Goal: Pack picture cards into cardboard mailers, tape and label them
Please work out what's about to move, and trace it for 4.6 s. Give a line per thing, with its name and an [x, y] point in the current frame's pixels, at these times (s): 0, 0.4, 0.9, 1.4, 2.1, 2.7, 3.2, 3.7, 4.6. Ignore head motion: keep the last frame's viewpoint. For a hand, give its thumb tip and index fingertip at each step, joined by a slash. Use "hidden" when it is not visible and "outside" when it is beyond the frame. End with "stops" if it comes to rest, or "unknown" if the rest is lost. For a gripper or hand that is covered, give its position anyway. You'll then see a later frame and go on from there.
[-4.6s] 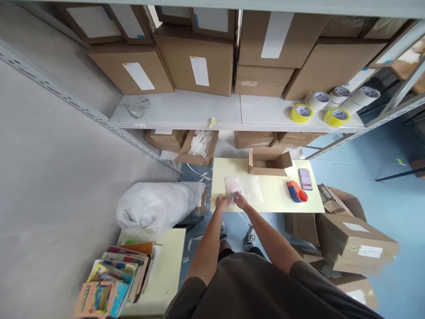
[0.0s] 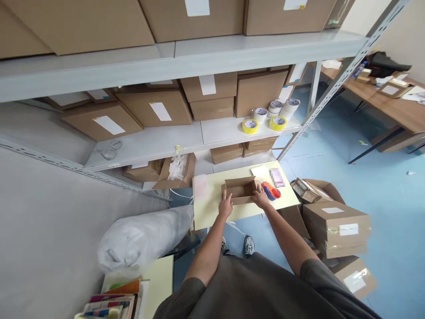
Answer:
white-wrapped pack of picture cards: [200, 186] [200, 186] [200, 186] [200, 187] [197, 189] [217, 183] [238, 187] [239, 191] [239, 191]
left hand: [231, 203]/[232, 194] [224, 207]/[223, 198] [196, 206]/[193, 197] [196, 196]/[195, 193] [190, 196]/[190, 190] [213, 190]/[211, 186] [246, 190]/[245, 194] [223, 195]/[218, 192] [232, 199]/[229, 194]
right hand: [254, 199]/[252, 193] [243, 196]/[243, 185] [207, 201]/[205, 191] [205, 204]/[204, 194] [202, 193]/[205, 185] [224, 186]/[223, 182] [250, 179]/[243, 176] [260, 183]/[258, 175] [249, 204]/[246, 192]

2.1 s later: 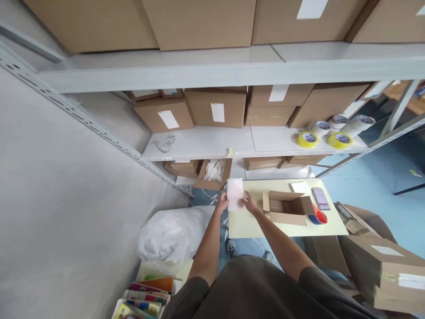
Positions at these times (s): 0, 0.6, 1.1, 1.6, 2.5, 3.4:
white-wrapped pack of picture cards: [235, 194] [265, 193] [285, 201] [283, 205] [283, 205] hidden
left hand: [230, 200]/[229, 194] [262, 200]/[258, 195] [296, 207]/[292, 210] [266, 206]/[260, 201] [275, 212]/[271, 206] [274, 210]/[271, 197]
right hand: [241, 199]/[243, 191] [277, 198]/[273, 193] [301, 196]/[292, 190] [311, 202]/[308, 192] [295, 222]/[291, 208] [296, 212]/[290, 201]

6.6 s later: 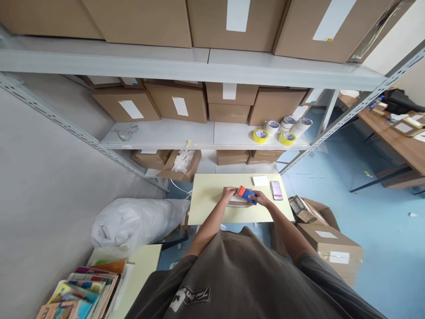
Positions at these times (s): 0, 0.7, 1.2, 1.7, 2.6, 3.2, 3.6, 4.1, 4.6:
small cardboard mailer box: [239, 199] [239, 199] [239, 199] [237, 196] [250, 197] [229, 195] [228, 197] [246, 195] [229, 194]
orange and blue tape dispenser: [247, 194] [251, 194] [249, 195] [248, 194] [282, 201] [241, 191] [230, 192] [275, 199] [241, 192]
right hand: [248, 197]/[251, 198] [251, 196]/[257, 196] [249, 197]/[256, 198] [248, 196]/[250, 196] [279, 198]/[286, 203] [241, 189]/[248, 194] [228, 189]/[236, 190] [272, 195]/[279, 201] [241, 189]/[248, 194]

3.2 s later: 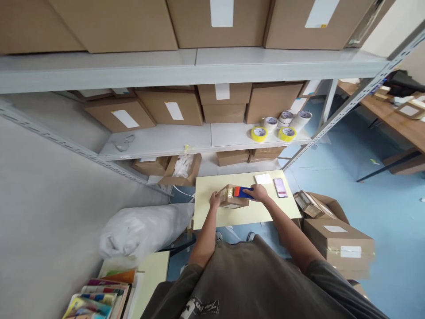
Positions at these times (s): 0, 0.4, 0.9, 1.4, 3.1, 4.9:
small cardboard mailer box: [232, 197] [230, 200] [247, 196] [231, 196] [223, 196] [233, 194]
orange and blue tape dispenser: [244, 192] [232, 194] [279, 197] [243, 192] [239, 195] [264, 199]
left hand: [218, 191]/[219, 191] [221, 192]/[224, 193] [237, 189]/[238, 190] [215, 191]/[216, 193] [211, 190]/[207, 188] [229, 188]/[226, 187]
right hand: [243, 190]/[251, 195] [230, 191]/[238, 191] [276, 194]/[283, 199] [244, 190]/[251, 194] [238, 192]/[246, 197] [244, 195]/[243, 196]

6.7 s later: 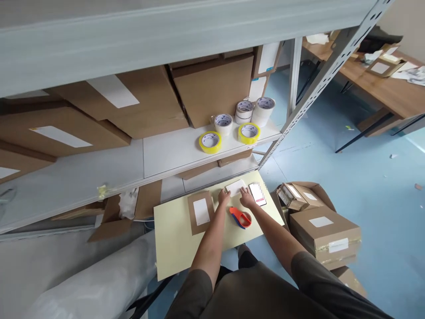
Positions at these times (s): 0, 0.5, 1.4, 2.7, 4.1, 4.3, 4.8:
white adhesive label: [236, 187] [236, 188] [211, 212] [169, 233] [222, 222] [224, 226] [179, 216]
left hand: [230, 191]/[228, 190] [228, 191]/[228, 193] [195, 215]/[196, 218] [165, 242]/[172, 238] [210, 234]/[216, 229] [225, 233]/[225, 232] [166, 226]/[172, 225]
right hand: [242, 199]/[240, 189] [243, 200]/[239, 188] [221, 206]/[226, 204] [179, 244]/[185, 240] [222, 232]/[222, 233] [225, 231]/[226, 232] [225, 226]/[230, 224]

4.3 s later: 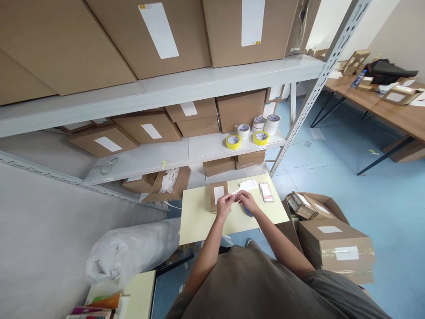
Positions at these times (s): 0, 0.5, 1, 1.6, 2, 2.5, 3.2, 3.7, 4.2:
small cardboard mailer box: [219, 196] [219, 196] [219, 196] [219, 196] [219, 196] [219, 196] [220, 195] [215, 193] [202, 203]
white adhesive label: [236, 192] [206, 184] [167, 194] [156, 206] [196, 191] [218, 194] [220, 194] [212, 193] hidden
label backing paper: hidden [232, 186] [183, 185] hidden hidden hidden hidden hidden hidden
left hand: [236, 195]/[236, 198] [198, 187]/[200, 190] [161, 202]/[164, 202] [155, 207]/[159, 207] [197, 200]/[197, 197] [216, 199]/[214, 199] [218, 204]/[218, 198] [214, 203]/[212, 199] [200, 204]/[200, 199]
right hand: [236, 195]/[237, 198] [236, 189]/[240, 192] [181, 192]/[186, 190] [166, 195]/[170, 199] [197, 196]/[202, 199] unknown

